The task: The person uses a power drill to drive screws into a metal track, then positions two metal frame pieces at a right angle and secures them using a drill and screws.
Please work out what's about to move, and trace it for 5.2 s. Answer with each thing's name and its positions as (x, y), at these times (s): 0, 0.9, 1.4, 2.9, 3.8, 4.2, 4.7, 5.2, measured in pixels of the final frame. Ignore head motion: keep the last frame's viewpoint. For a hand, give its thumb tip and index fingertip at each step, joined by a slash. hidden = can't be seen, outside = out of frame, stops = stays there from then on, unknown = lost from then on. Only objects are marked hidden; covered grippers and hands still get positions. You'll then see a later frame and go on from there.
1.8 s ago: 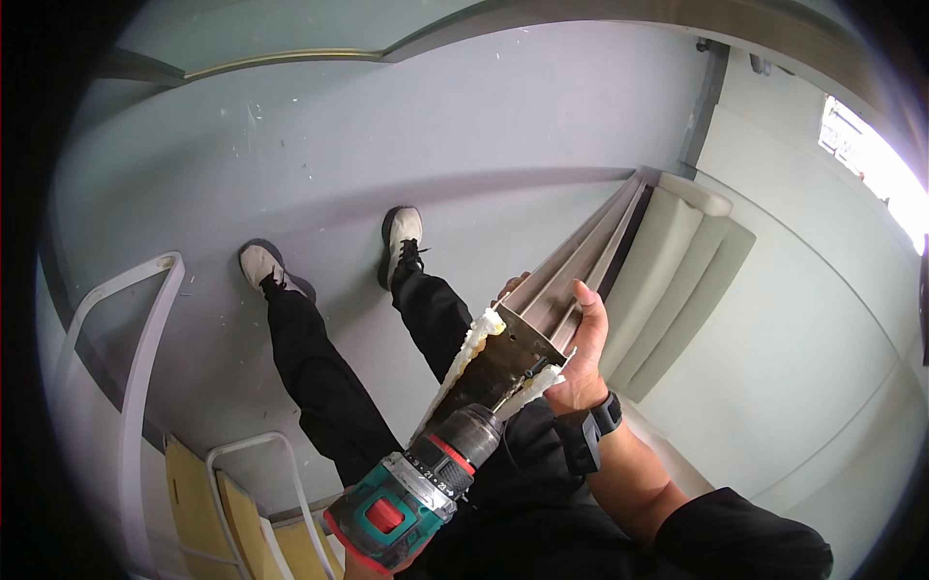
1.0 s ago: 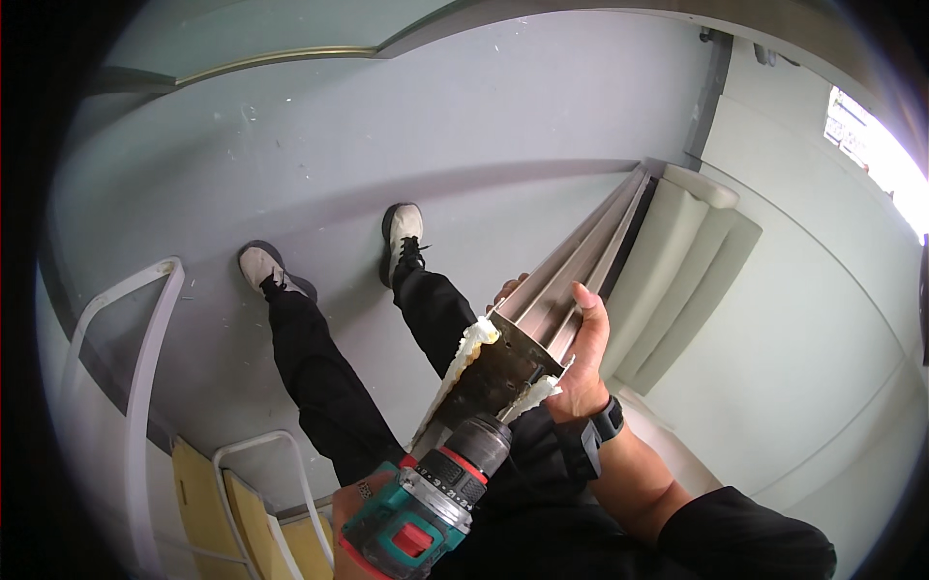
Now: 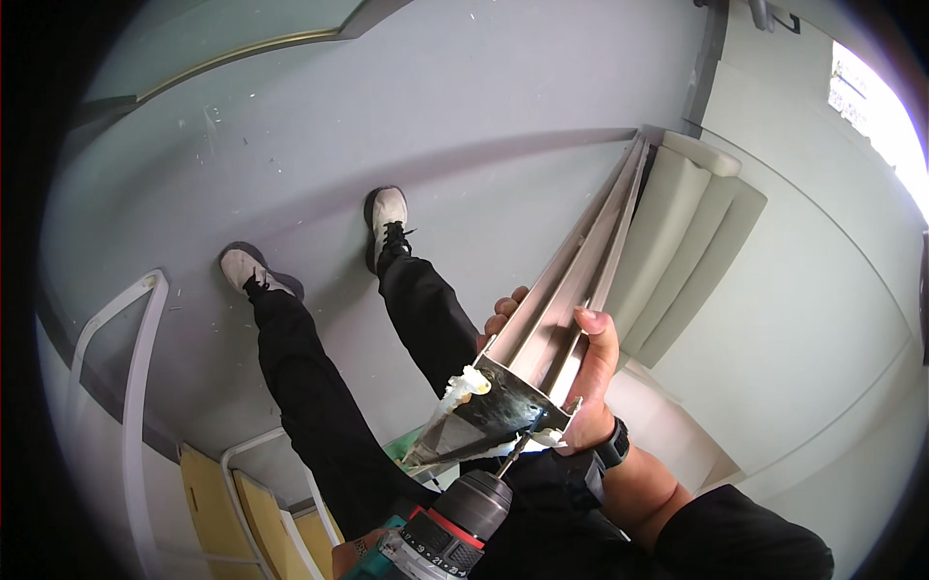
teal and red cordless drill: (421, 555) (423, 551) (425, 548) (436, 553) (474, 549) (476, 547) (464, 554) (474, 554)
L-shaped metal frame: (525, 377) (522, 376) (529, 383) (567, 385) (566, 380) (566, 381) (558, 384) (563, 394)
left hand: outside outside (327, 579)/outside (412, 530)/(444, 541) (454, 545)/(463, 527) (462, 569)/(469, 549) (413, 520)/(440, 514) (421, 529)/(448, 545)
right hand: (590, 304)/(515, 300) (584, 305)/(514, 295) (590, 313)/(517, 302) (617, 322)/(548, 302) (618, 317)/(544, 300) (620, 316)/(544, 301) (611, 320)/(542, 307) (615, 333)/(543, 310)

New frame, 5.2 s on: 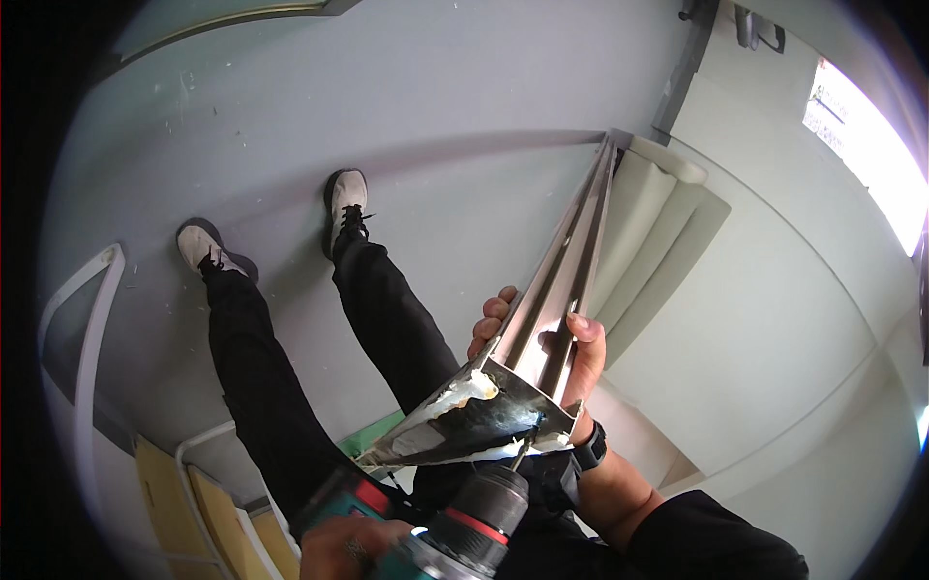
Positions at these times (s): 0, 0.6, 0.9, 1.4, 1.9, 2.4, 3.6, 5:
teal and red cordless drill: (436, 555) (444, 547) (438, 537) (448, 538) (260, 474) (128, 445) (154, 488) (430, 476)
L-shaped metal frame: (528, 380) (527, 372) (530, 368) (531, 363) (387, 293) (252, 131) (251, 177) (251, 177)
left hand: (377, 528)/(407, 546) (384, 507)/(416, 531) (401, 515)/(411, 542) (395, 509)/(410, 512) (290, 479)/(272, 448) (161, 427)/(121, 427) (223, 519)/(169, 537) (444, 476)/(437, 472)
right hand: (584, 317)/(507, 292) (581, 308)/(513, 289) (581, 305)/(516, 285) (582, 304)/(508, 285) (452, 244)/(418, 239) (291, 110)/(282, 115) (445, 278)/(443, 264) (504, 392)/(493, 367)

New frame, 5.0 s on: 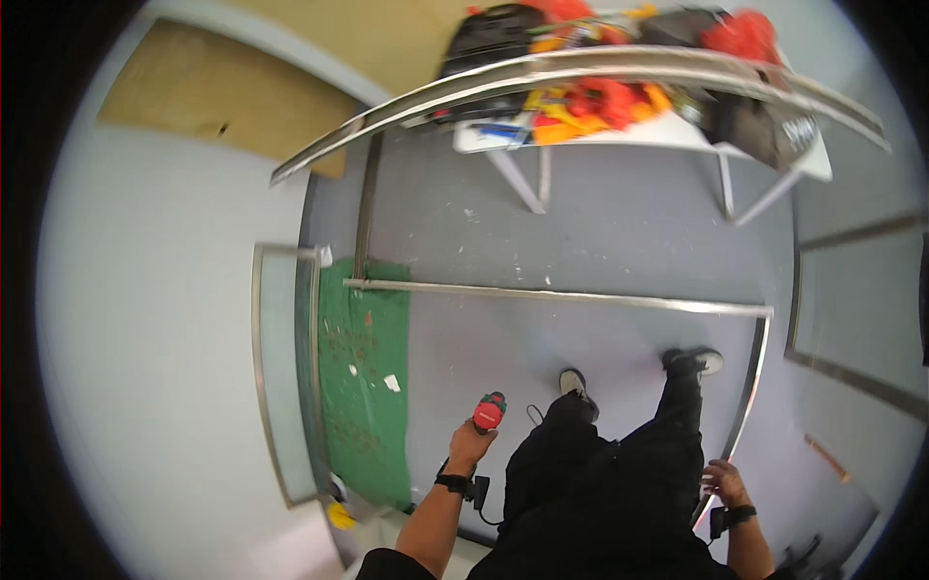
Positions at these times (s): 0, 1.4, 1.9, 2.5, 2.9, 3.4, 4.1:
teal and red cordless drill: (489, 413) (360, 445) (312, 378) (350, 348) (368, 362) hidden hidden
straight metal rail with yellow tape: (367, 203) (367, 203) (367, 203) (367, 203) (367, 203) (367, 209) (337, 214)
left hand: (498, 432)/(483, 423) (394, 465)/(379, 461) (337, 401)/(326, 396) (365, 371)/(358, 364) (380, 380)/(375, 378) (356, 375)/(351, 376) (337, 263)/(329, 260)
right hand: (714, 465)/(711, 459) (399, 313)/(413, 305) (382, 280)/(392, 272) (378, 269)/(389, 263) (366, 250)/(381, 246) (365, 244)/(375, 245) (338, 243)/(342, 245)

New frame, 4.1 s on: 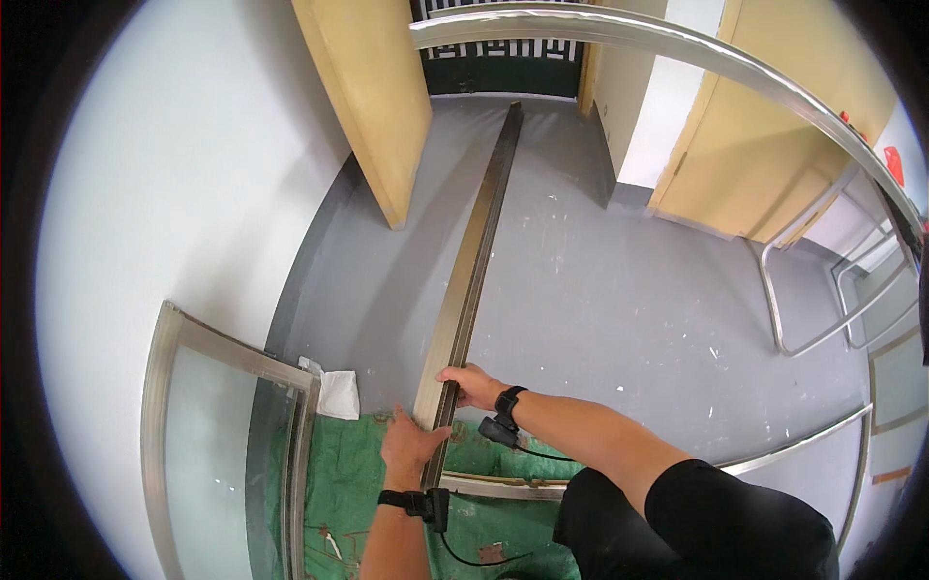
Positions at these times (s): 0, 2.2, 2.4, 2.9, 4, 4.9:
L-shaped metal frame: (537, 490) (537, 490) (537, 490) (497, 488) (500, 481) (510, 483)
straight metal rail with yellow tape: (464, 290) (401, 551) (400, 571) outside outside outside
left hand: (445, 433)/(400, 414) outside outside outside outside outside
right hand: (439, 373)/(437, 377) (409, 531)/(423, 529) (408, 535)/(419, 532) (531, 491)/(532, 472) (521, 476)/(519, 461) (506, 465)/(507, 454)

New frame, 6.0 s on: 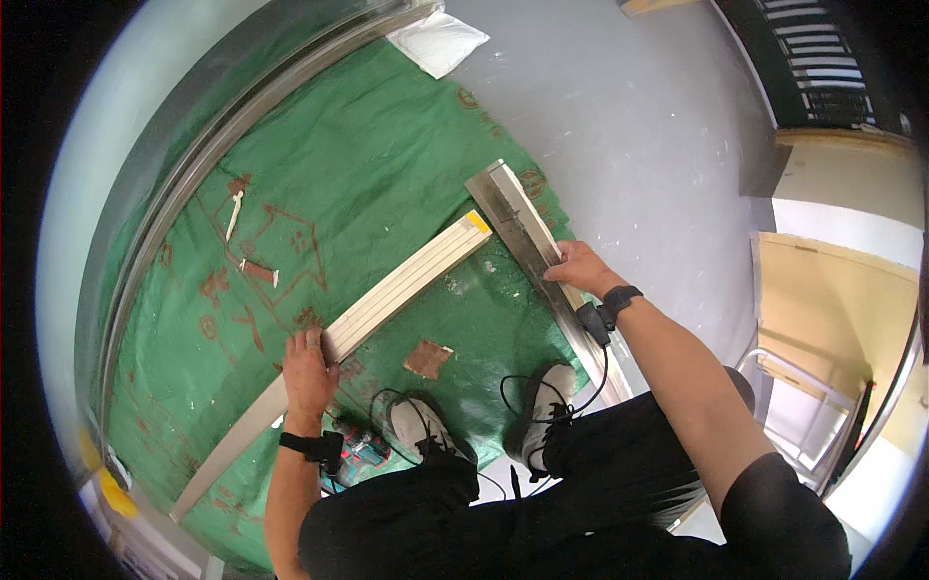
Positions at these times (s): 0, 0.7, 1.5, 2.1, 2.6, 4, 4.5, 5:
L-shaped metal frame: (566, 302) (545, 246) (590, 298) (592, 307) (593, 312) (573, 308) stops
straight metal rail with yellow tape: (343, 336) (323, 387) (343, 359) (357, 348) (352, 345) (370, 346) (368, 349) (371, 338)
left hand: (329, 367)/(318, 331) (308, 424)/(295, 388) (327, 396)/(315, 355) (341, 385)/(333, 344) (346, 376)/(331, 340) (357, 370)/(354, 339) (362, 372)/(355, 335) (361, 349)/(357, 314)
right hand: (547, 276)/(552, 264) (528, 279)/(529, 262) (544, 282)/(544, 272) (554, 287)/(549, 267) (551, 283)/(545, 264) (550, 290)/(545, 268) (550, 285)/(546, 268) (534, 275)/(540, 252)

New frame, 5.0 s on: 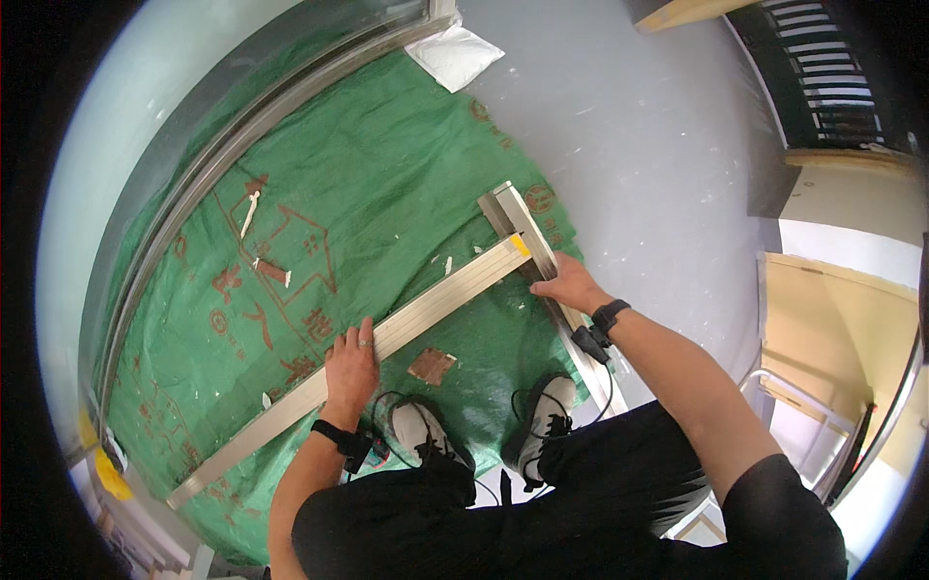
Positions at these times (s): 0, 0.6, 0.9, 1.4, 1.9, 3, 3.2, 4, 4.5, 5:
L-shaped metal frame: (572, 322) (572, 320) (569, 325) (571, 328) (570, 329) (543, 295) (557, 307) (627, 357) (725, 549) hidden
straight metal rail with yellow tape: (377, 342) (381, 343) (383, 341) (380, 345) (382, 342) (447, 311) (457, 312) (468, 385) outside hidden
left hand: (367, 352)/(365, 318) (368, 353)/(370, 327) (369, 352)/(369, 328) (376, 354)/(377, 329) (402, 362)/(380, 321) (488, 320)/(465, 271) (480, 341)/(457, 298) (506, 410)/(467, 339) outside/(554, 573) unknown
right hand: (539, 289)/(547, 267) (544, 282)/(549, 261) (539, 288)/(547, 267) (545, 291)/(547, 264) (540, 301)/(542, 272) (557, 311)/(547, 311) (575, 343)/(565, 326) (641, 391)/(619, 331) outside/(727, 486) unknown

